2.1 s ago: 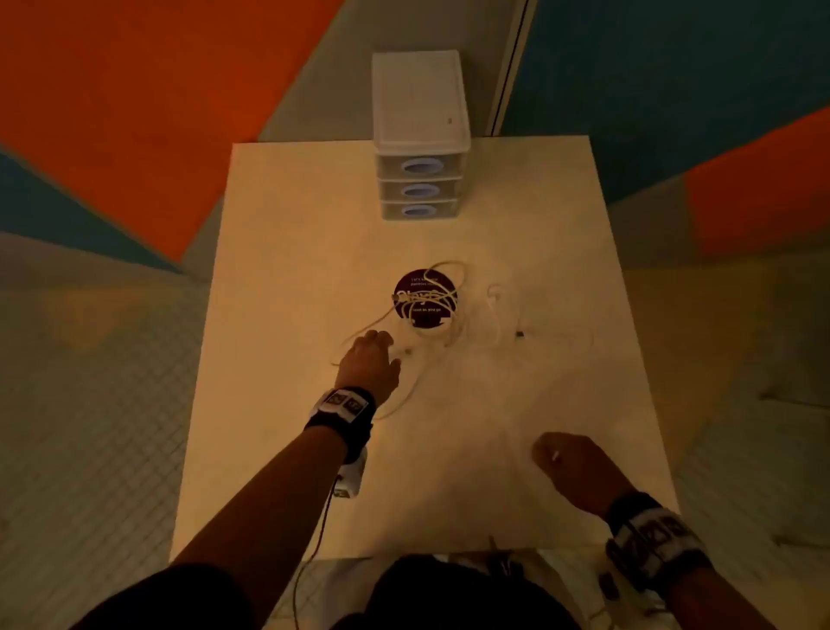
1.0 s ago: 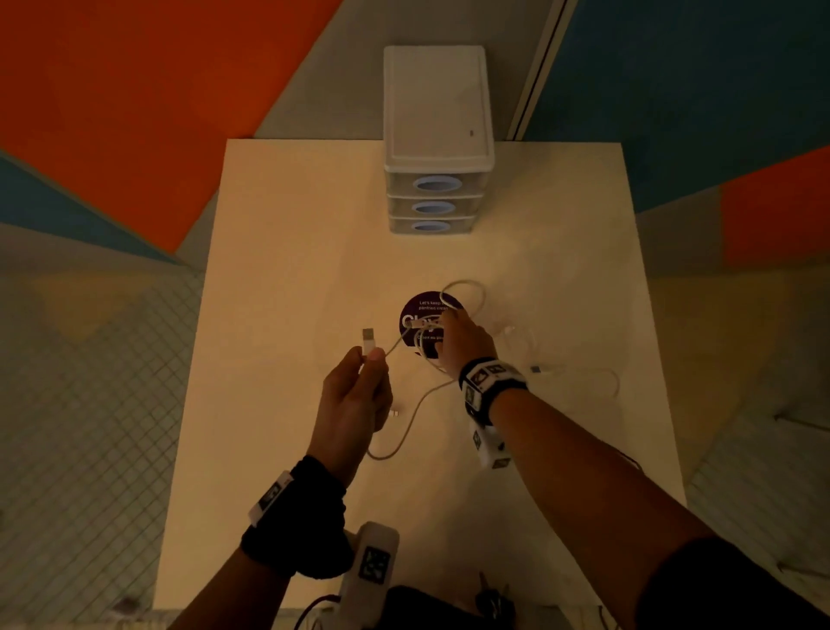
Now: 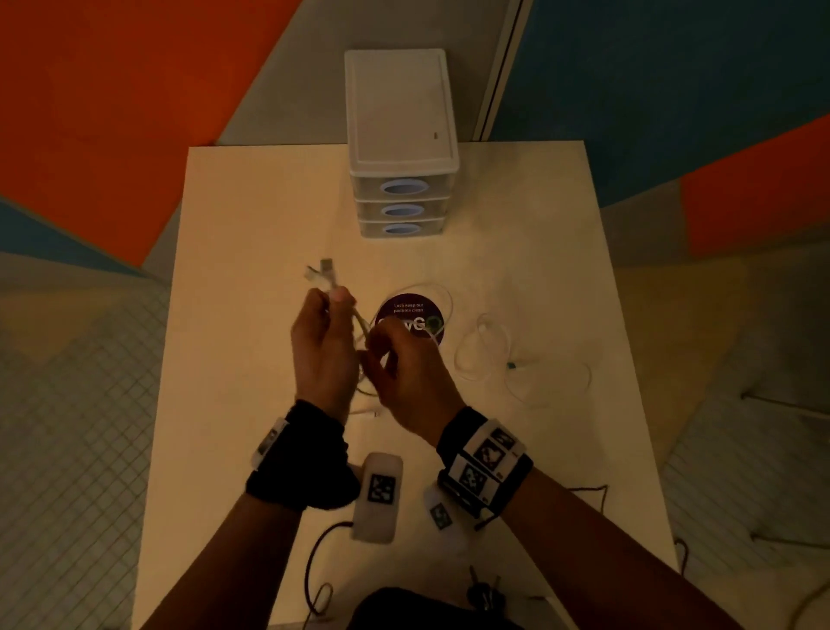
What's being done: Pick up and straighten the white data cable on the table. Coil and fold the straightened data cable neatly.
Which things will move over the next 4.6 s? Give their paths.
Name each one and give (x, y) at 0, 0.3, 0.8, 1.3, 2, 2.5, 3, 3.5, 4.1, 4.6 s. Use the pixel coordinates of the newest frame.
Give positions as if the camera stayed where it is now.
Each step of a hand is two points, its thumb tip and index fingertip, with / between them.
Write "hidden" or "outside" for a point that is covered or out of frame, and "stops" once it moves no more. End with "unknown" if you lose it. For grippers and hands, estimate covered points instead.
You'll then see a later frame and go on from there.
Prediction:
white data cable bundle: (363, 325) (341, 310) (343, 321) (361, 319) (413, 313) (390, 305) (353, 303) (367, 297) (394, 338) (378, 286)
left hand: (338, 289)/(354, 309) (280, 240)/(292, 257) (300, 264)/(307, 291) (331, 272)/(345, 295) (410, 300)/(417, 322) (366, 261)/(395, 278) (228, 216)/(249, 230) (307, 251)/(329, 257) (388, 258)/(370, 318) (278, 238)/(270, 302)
right hand: (360, 350)/(369, 347) (449, 367)/(452, 372) (548, 369)/(541, 349) (540, 338)/(541, 341) (431, 299)/(436, 303) (382, 337)/(397, 307) (415, 327)/(436, 342) (388, 304)/(395, 321) (390, 307)/(395, 320) (443, 293)/(452, 305)

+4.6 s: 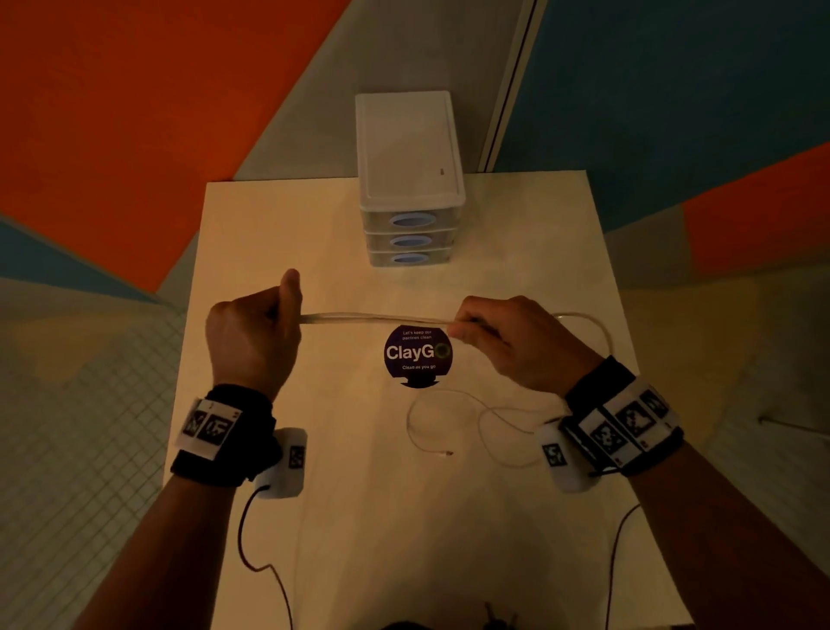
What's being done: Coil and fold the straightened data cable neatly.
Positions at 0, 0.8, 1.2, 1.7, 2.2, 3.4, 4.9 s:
white data cable bundle: (389, 320) (405, 328) (423, 335) (442, 359) (397, 311) (353, 321) (378, 361)
left hand: (294, 275)/(285, 335) (336, 296)/(315, 351) (389, 296)/(367, 352) (453, 306)/(438, 362) (297, 263)/(291, 327) (412, 301)/(390, 341) (374, 283)/(377, 344)
right hand: (453, 326)/(462, 337) (458, 326)/(471, 336) (443, 338)/(454, 347) (433, 344)/(425, 342) (517, 330)/(551, 357) (417, 366)/(419, 321) (386, 357)/(388, 370)

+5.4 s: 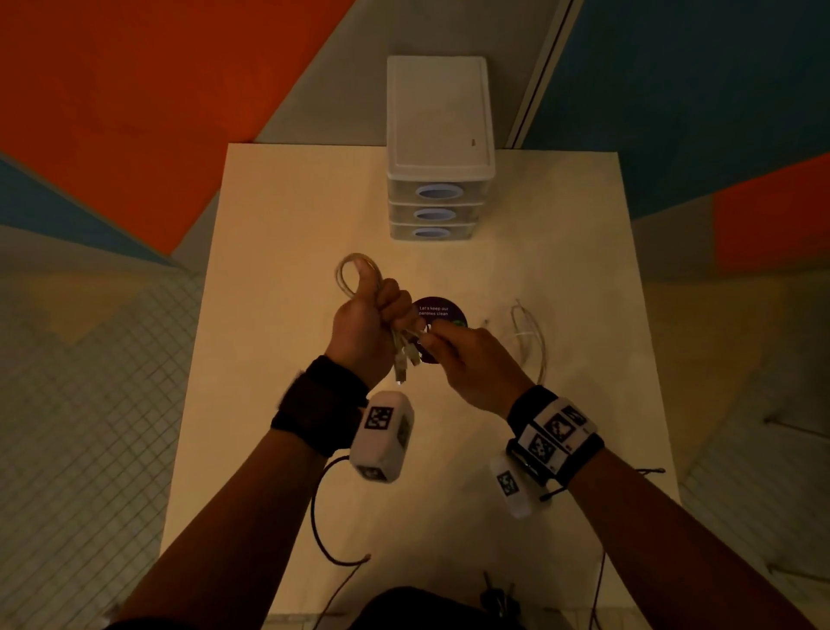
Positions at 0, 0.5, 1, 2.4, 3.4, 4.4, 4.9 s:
white data cable bundle: (396, 331) (420, 328) (408, 332) (394, 325) (415, 327) (400, 338) (391, 331)
left hand: (360, 258)/(379, 306) (442, 355)/(416, 371) (427, 295)/(415, 352) (423, 301)/(399, 353) (446, 357)/(429, 365) (435, 290)/(447, 349) (382, 271)/(406, 314)
right hand: (423, 335)/(421, 349) (435, 323)/(443, 339) (438, 291)/(434, 311) (443, 309)/(444, 331) (433, 360)/(428, 359) (418, 328)/(403, 324) (426, 355)/(427, 377)

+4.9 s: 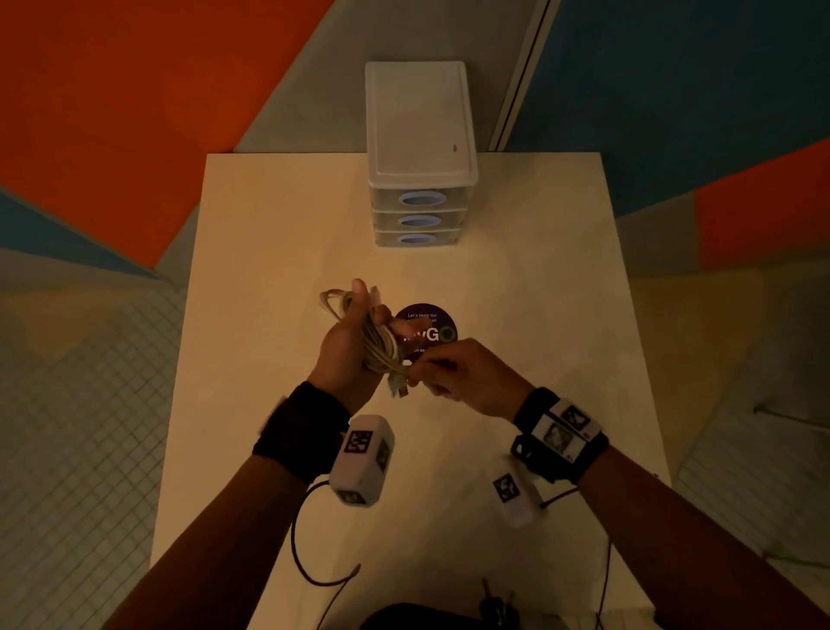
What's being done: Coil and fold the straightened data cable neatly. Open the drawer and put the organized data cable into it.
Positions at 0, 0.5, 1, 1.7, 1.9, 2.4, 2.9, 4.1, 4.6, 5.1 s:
white data cable bundle: (377, 344) (412, 341) (409, 348) (366, 359) (367, 357) (352, 354) (356, 356) (432, 247) stops
clear plastic drawer with blue handle: (416, 238) (416, 238) (416, 238) (416, 238) (416, 235) (417, 250) (414, 254) (426, 276) stops
left hand: (366, 283)/(392, 326) (434, 352)/(430, 348) (439, 366)/(405, 358) (372, 364)/(360, 367) (372, 360)/(361, 364) (362, 355)/(349, 363) (365, 359)/(351, 367) (435, 268)/(426, 274) (448, 247)/(430, 240) (428, 267)/(411, 264)
right hand: (414, 367)/(416, 388) (425, 352)/(422, 349) (430, 339)/(425, 330) (416, 280)/(413, 253) (410, 287)/(411, 245) (410, 320)/(413, 265) (426, 280)/(415, 272) (441, 350)/(434, 323) stops

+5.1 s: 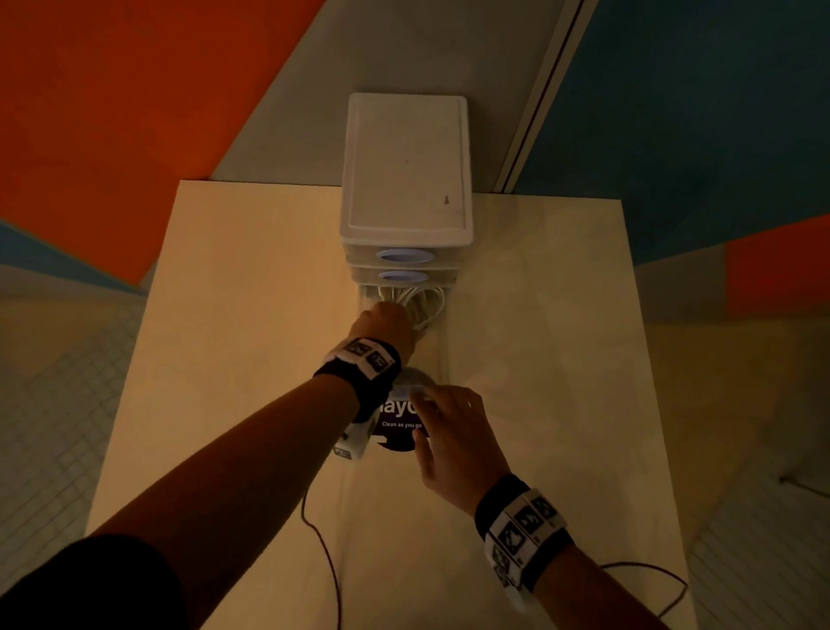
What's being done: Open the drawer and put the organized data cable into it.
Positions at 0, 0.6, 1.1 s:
left hand: (413, 329)/(395, 322) (392, 316)/(383, 316) (395, 308)/(381, 309)

